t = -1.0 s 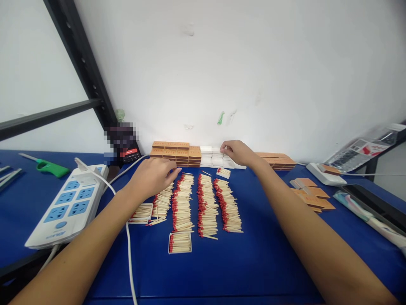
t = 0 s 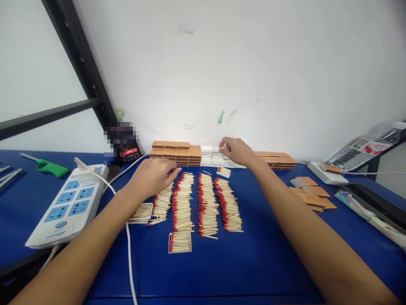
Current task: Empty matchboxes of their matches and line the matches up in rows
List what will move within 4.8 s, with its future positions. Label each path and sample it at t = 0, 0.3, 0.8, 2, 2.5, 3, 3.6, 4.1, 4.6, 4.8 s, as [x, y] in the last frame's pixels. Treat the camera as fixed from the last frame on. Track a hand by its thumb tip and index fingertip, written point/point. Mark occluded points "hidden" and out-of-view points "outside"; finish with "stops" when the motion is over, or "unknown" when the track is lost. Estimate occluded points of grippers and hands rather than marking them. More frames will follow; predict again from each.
white matchbox tray: [224, 172] [224, 172] [223, 172] [222, 174] [221, 178] [222, 174] [230, 171] [246, 178] stops
right hand: [221, 150]/[221, 149] [222, 151]/[224, 152] [226, 181]/[227, 171] [225, 183]/[224, 173] [224, 188]/[227, 178] [226, 181]/[224, 173] [233, 176]/[230, 171] [231, 175]/[226, 174] [227, 182]/[225, 181] [226, 183]/[223, 182]

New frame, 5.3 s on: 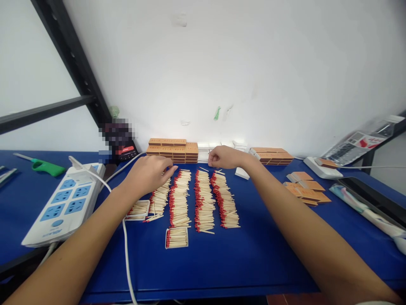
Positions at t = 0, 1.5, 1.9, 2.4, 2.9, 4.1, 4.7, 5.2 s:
single red-tipped match: [204, 169] [221, 170] [221, 171] [221, 171] [221, 171] hidden hidden hidden
right hand: [215, 168]/[212, 169] [225, 173]/[225, 172] [225, 169]/[222, 168] [225, 169]/[220, 167] [225, 170]/[222, 169] [219, 175]/[219, 175] [219, 178]/[219, 177] [210, 179]/[220, 179]

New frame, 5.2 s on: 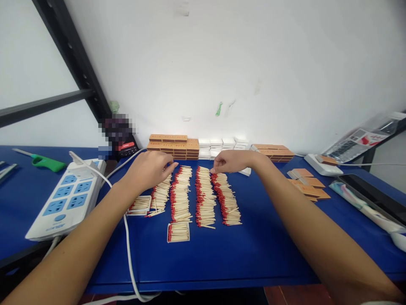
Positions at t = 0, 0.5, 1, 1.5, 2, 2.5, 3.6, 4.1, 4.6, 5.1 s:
white matchbox tray: [179, 232] [179, 232] [179, 232] [179, 232] [179, 232] [179, 232] [179, 232] [179, 232] [179, 232] [181, 223]
right hand: [211, 175]/[221, 175] [230, 224]/[212, 165] [232, 233]/[213, 169] [227, 228]/[211, 174] [230, 226]/[215, 174] [230, 224]/[213, 176] unknown

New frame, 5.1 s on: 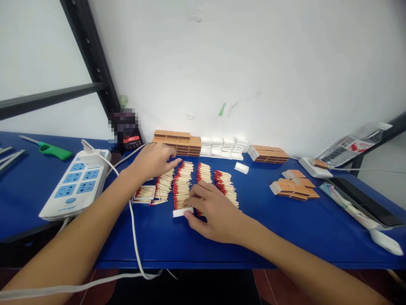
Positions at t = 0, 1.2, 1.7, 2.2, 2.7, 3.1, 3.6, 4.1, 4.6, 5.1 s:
white matchbox tray: [242, 168] [242, 168] [242, 168] [242, 168] [242, 168] [239, 166] [238, 166] [228, 152] stops
white matchbox tray: [183, 212] [195, 192] [240, 154] [261, 164] [253, 170] [248, 170] [248, 168] [237, 153] hidden hidden
left hand: [179, 159]/[171, 160] [186, 216]/[195, 170] [190, 221]/[201, 171] [196, 206]/[203, 166] [181, 156]/[178, 153] [180, 155]/[176, 153] stops
right hand: [187, 212]/[185, 210] [200, 200]/[196, 187] [239, 160]/[243, 155] [258, 167]/[262, 167] [250, 173]/[255, 177] [250, 171]/[250, 174] [242, 165]/[246, 171] [236, 151]/[237, 152] [232, 148]/[233, 152] [219, 153]/[218, 155]

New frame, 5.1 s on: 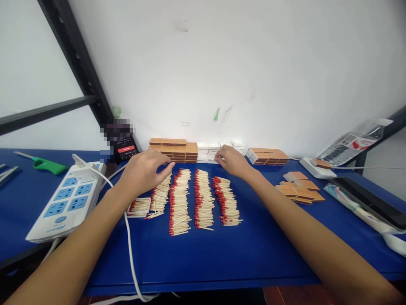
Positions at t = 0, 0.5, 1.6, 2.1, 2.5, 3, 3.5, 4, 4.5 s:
right hand: [217, 158]/[216, 160] [218, 157]/[217, 160] [244, 154]/[247, 158] [242, 157]/[245, 161] [242, 157]/[244, 158] [231, 161]/[230, 162] [229, 160]/[229, 162] [231, 158]/[231, 159] [238, 161]/[241, 156]

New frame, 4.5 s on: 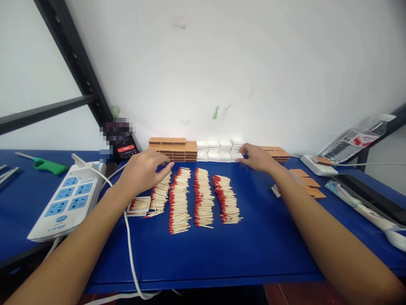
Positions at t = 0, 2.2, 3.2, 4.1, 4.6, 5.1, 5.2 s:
white matchbox tray: [139, 206] [134, 201] [154, 212] [150, 218] [152, 210] [154, 210] [157, 203]
left hand: [172, 163]/[168, 165] [129, 208]/[130, 199] [151, 224]/[148, 216] [151, 224]/[150, 217] [151, 208]/[154, 197] [153, 224]/[155, 186] [154, 223]/[156, 187]
right hand: [238, 160]/[241, 154] [246, 155]/[247, 159] [158, 227]/[158, 208] [154, 221]/[161, 221] [158, 217]/[155, 205] [157, 218]/[156, 207] [162, 210]/[160, 199]

